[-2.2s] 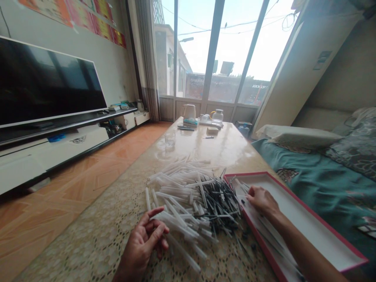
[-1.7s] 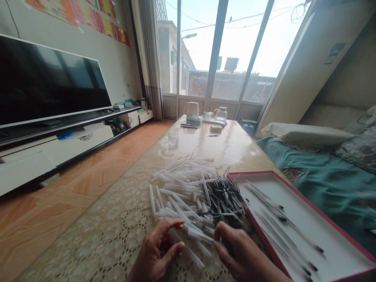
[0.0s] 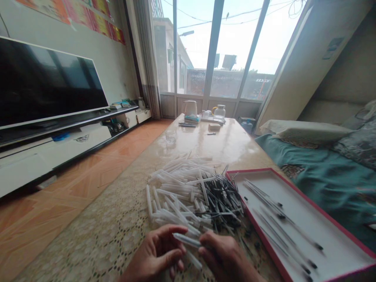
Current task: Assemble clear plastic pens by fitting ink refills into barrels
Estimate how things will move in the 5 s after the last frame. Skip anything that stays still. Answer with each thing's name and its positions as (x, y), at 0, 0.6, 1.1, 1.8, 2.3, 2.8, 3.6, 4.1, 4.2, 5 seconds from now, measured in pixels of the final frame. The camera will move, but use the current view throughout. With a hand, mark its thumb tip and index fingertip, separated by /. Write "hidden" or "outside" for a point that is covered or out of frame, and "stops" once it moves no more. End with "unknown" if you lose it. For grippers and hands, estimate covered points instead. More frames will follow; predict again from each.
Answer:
clear plastic pen barrel: (190, 241) (182, 238) (182, 236) (182, 235) (181, 236) (181, 235) (179, 233) (172, 224) (175, 226) hidden
clear plastic pen barrel: (264, 193) (264, 193) (264, 193) (264, 193) (264, 193) (264, 193) (264, 193) (264, 193) (264, 193) (242, 196)
thin ink refill: hidden hidden hidden hidden hidden hidden hidden (226, 210) (242, 199) hidden
left hand: (184, 250)/(186, 234) (178, 237)/(177, 235) (178, 236)/(177, 235) (178, 235)/(177, 235) (178, 236)/(177, 235) (178, 236)/(177, 234) (176, 233)/(174, 231) (170, 228)/(170, 225) (173, 228)/(171, 219) (173, 226)/(170, 213)
right hand: (201, 249)/(201, 255) (209, 235)/(215, 257) (206, 237)/(209, 253) (206, 237)/(206, 243) (207, 235)/(208, 248) (206, 239)/(205, 243) (207, 232)/(207, 241) (247, 207)/(249, 216) (250, 201)/(251, 206) (264, 188)/(260, 187)

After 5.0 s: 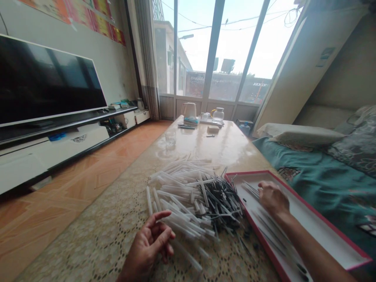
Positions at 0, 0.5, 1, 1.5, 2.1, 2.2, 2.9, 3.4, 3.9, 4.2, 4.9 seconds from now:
clear plastic pen barrel: (241, 197) (229, 199) (195, 268) (212, 228) (180, 254) (179, 253) (183, 238) stops
clear pen cap: hidden (219, 189) (186, 265) (172, 230) hidden hidden hidden hidden hidden hidden hidden
left hand: (174, 227)/(170, 214) (177, 235)/(177, 226) (188, 274)/(185, 270) (170, 227)/(172, 237) (190, 267)/(188, 255) (188, 262)/(185, 256) (178, 237)/(174, 238) stops
right hand: (261, 189)/(257, 188) (236, 205)/(237, 208) (198, 275)/outside (222, 237)/(224, 248) (191, 267)/(190, 265) (193, 267)/(189, 262) (207, 246)/(209, 263) (209, 242)/(211, 258) (210, 241)/(211, 259) (209, 241)/(209, 255) (209, 241)/(207, 251)

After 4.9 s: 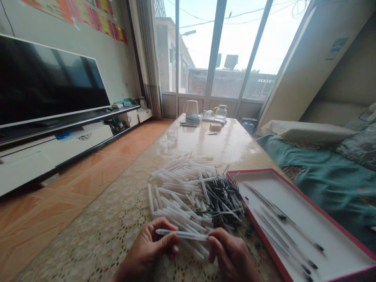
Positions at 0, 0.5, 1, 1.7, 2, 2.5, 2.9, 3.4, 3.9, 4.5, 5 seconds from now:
clear plastic pen barrel: (182, 234) (182, 233) (180, 228) (175, 209) (181, 209) (181, 209) (181, 209) hidden hidden hidden hidden
clear plastic pen barrel: (266, 202) (266, 202) (266, 202) (266, 202) (266, 202) (266, 202) hidden hidden hidden (193, 257) (193, 272)
thin ink refill: hidden hidden (214, 224) (215, 210) (194, 231) (192, 231) (221, 189) hidden hidden hidden hidden
left hand: (179, 234)/(175, 234) (179, 234)/(175, 234) (177, 231)/(173, 230) (178, 229)/(174, 205) (181, 234)/(178, 229) (179, 231)/(179, 218) (176, 225)/(168, 203) (174, 224)/(171, 211) (173, 222)/(172, 213) (185, 259)/(187, 247) (189, 270)/outside
right hand: (209, 239)/(208, 249) (209, 238)/(207, 246) (222, 223)/(221, 227) (232, 211)/(235, 216) (213, 227)/(214, 235) (213, 235)/(209, 235) (233, 191)/(234, 192) (255, 185)/(253, 186) (261, 194)/(262, 198) (203, 262)/(206, 267) unknown

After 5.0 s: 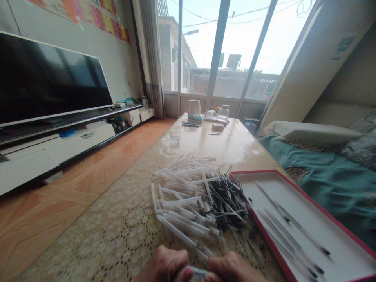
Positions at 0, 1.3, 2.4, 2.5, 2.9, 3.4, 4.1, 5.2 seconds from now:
clear plastic pen barrel: (199, 272) (183, 252) (184, 235) (184, 235) (185, 234) (184, 234) (184, 234) (180, 227)
left hand: (193, 270)/outside (195, 260)/(190, 252) (181, 234)/(176, 234) (181, 234)/(176, 233) (181, 233)/(177, 234) (181, 233)/(177, 232) (182, 233)/(177, 233) (177, 227)/(173, 226)

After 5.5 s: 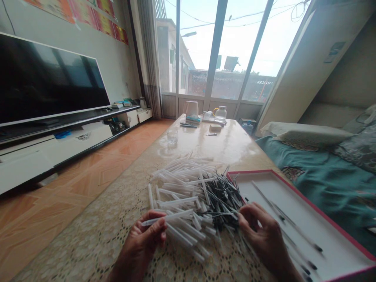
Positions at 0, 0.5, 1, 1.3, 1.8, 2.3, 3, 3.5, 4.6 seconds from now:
clear plastic pen barrel: hidden hidden hidden (209, 225) (191, 254) (220, 219) (188, 240) (181, 235) (181, 234)
clear pen cap: hidden hidden hidden (202, 220) (181, 250) (163, 224) hidden hidden hidden
left hand: (168, 222)/(164, 218) (173, 220)/(160, 197) (172, 221)/(171, 212) (184, 239)/(182, 228) (182, 247)/(175, 264) (166, 221)/(164, 240) (187, 249)/(188, 231) (180, 236)/(178, 234) (179, 235)/(178, 234)
right hand: (239, 213)/(241, 223) (264, 207)/(262, 206) (263, 212)/(265, 216) (219, 229)/(215, 230) (201, 255)/(210, 270) (227, 232)/(231, 243) (203, 253)/(200, 258) (212, 235)/(214, 257) (206, 241)/(205, 245)

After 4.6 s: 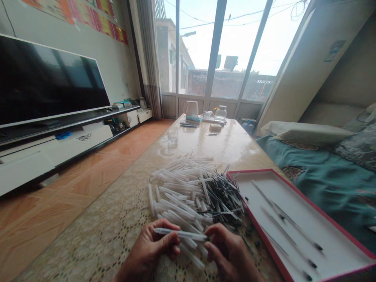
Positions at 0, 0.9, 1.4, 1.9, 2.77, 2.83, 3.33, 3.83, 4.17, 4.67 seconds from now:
clear plastic pen barrel: (286, 254) (286, 254) (286, 254) (286, 254) hidden hidden hidden (237, 204) (192, 252) (193, 268)
left hand: (179, 234)/(178, 233) (180, 233)/(178, 232) (177, 230)/(176, 230) (178, 229)/(176, 229) (174, 220)/(164, 196) (173, 218)/(158, 195) (170, 217)/(166, 202) (177, 227)/(177, 220) (186, 254)/(190, 247) (189, 268)/(183, 277)
right hand: (206, 240)/(205, 244) (207, 238)/(206, 251) (210, 236)/(212, 246) (208, 232)/(208, 237) (247, 202)/(247, 205) (254, 203)/(253, 206) (271, 233)/(272, 235) (245, 218)/(242, 224) (202, 259)/(200, 264) (194, 270)/(206, 277)

